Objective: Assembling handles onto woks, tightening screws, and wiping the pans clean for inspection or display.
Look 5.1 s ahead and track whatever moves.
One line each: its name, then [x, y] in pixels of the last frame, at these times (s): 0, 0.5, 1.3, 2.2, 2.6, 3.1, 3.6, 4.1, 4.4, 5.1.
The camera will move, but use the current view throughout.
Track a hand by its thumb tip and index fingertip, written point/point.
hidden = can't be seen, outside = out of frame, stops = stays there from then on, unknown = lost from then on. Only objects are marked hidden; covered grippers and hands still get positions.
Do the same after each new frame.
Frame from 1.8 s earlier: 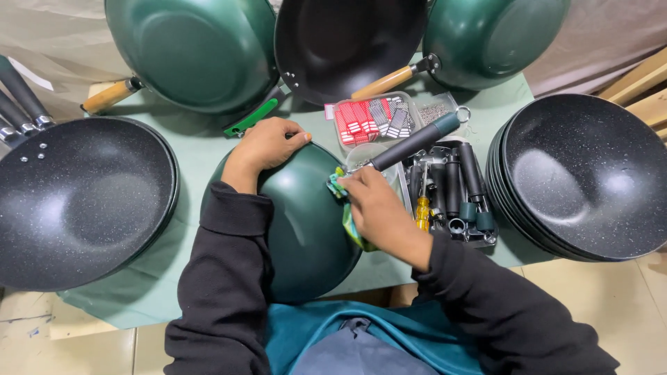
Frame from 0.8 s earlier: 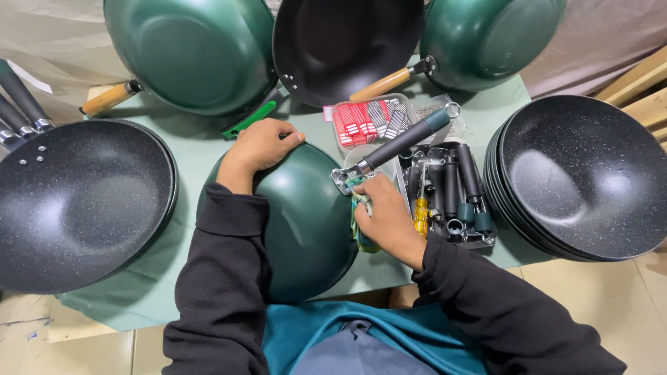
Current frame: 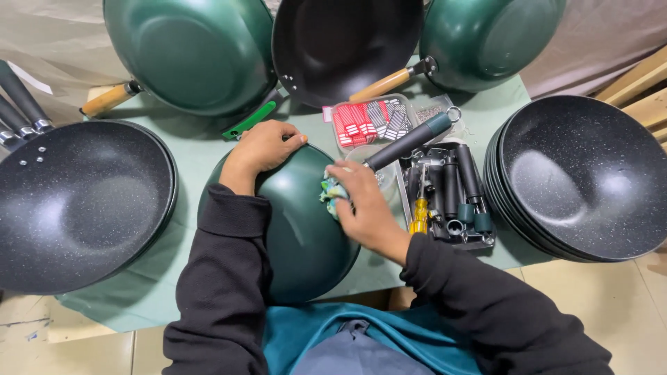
green patterned cloth: [333, 194] [373, 195] [330, 212] [315, 175] [320, 218] [326, 266] [319, 173] [376, 139] [426, 103] [405, 114]
left hand: [298, 137]/[301, 147] [293, 136]/[296, 145] [289, 136]/[291, 143] [296, 136]/[298, 145] [294, 137]/[293, 146] [286, 132]/[289, 142] [286, 135]/[289, 142] stops
right hand: [341, 197]/[327, 168] [388, 195]/[378, 183] [335, 212]/[315, 201] [312, 189]/[302, 163] [318, 168]/[343, 174] [303, 249]/[323, 242] [331, 191]/[317, 165] [387, 141]/[376, 131] [441, 109]/[433, 92] [390, 123]/[395, 117]

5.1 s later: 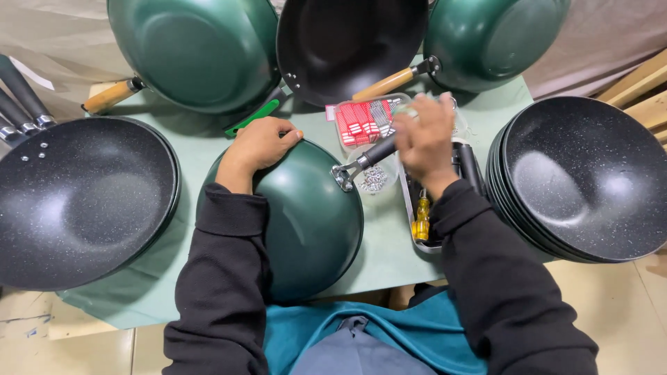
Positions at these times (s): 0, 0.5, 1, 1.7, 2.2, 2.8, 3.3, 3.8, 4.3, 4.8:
green wok with black and green handle: [285, 219] [289, 220] [284, 218] [282, 218] [283, 218] [278, 218] [274, 214] [274, 213] [276, 214] [262, 215]
green patterned cloth: [409, 112] [455, 127] [434, 95] [384, 124] [439, 95] [345, 156] [345, 202] [370, 256] stops
left hand: [294, 132]/[296, 142] [303, 135]/[304, 145] [294, 134]/[296, 143] [291, 131]/[293, 142] [292, 132]/[294, 143] [284, 129]/[285, 141] [276, 127]/[278, 136] [270, 126]/[274, 135] [257, 118]/[264, 122] [220, 171]/[228, 149]
right hand: [394, 121]/[398, 116] [468, 94]/[457, 108] [424, 102]/[424, 101] [385, 130]/[384, 120] [450, 97]/[443, 88] [350, 172]/[333, 155] [362, 202]/[354, 203] [363, 221]/[335, 192] [334, 251]/[324, 234] [280, 240]/[281, 224]

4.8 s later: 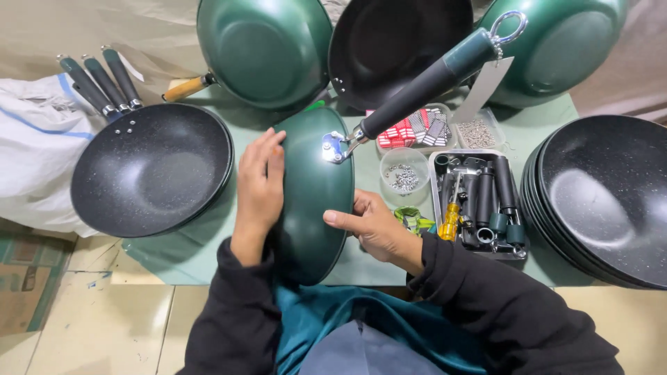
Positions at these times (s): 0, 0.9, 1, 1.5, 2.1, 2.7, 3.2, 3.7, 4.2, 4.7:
green wok with black and green handle: [307, 194] [317, 169] [315, 165] [309, 163] [308, 172] [277, 210] [197, 194] [157, 180] [166, 181] [163, 183]
left hand: [278, 151]/[286, 135] [274, 242]/[266, 178] [260, 234]/[261, 172] [238, 219]/[235, 170] [220, 208]/[213, 189] [164, 261]/[170, 256] [72, 242]/[62, 235] [39, 223]/[28, 216] [59, 225]/[43, 217] [62, 230]/[41, 221]
right hand: [320, 218]/[322, 205] [321, 164]/[322, 163] [317, 160]/[316, 162] [355, 167]/[370, 144] [372, 146]/[370, 137] [323, 152]/[321, 144] [227, 114]/[225, 113] [192, 113]/[186, 101] [201, 129]/[195, 113] [204, 135]/[196, 113]

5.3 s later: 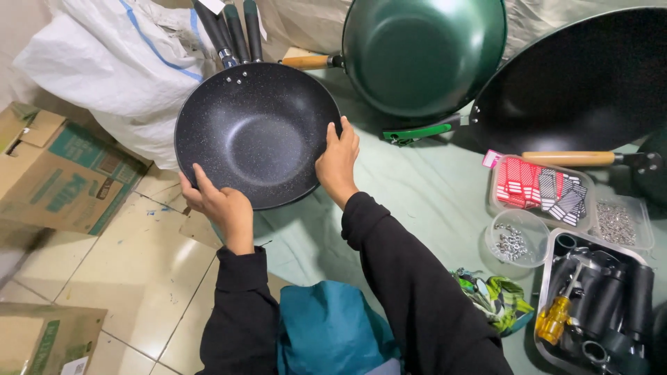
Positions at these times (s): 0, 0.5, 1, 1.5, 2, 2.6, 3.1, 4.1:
left hand: [217, 195]/[193, 160] [257, 194]/[226, 170] [349, 205]/[342, 168] [489, 269]/[500, 253] outside outside outside outside
right hand: [333, 149]/[330, 123] [323, 164]/[326, 143] [358, 198]/[357, 176] [487, 273]/[487, 250] outside outside outside outside

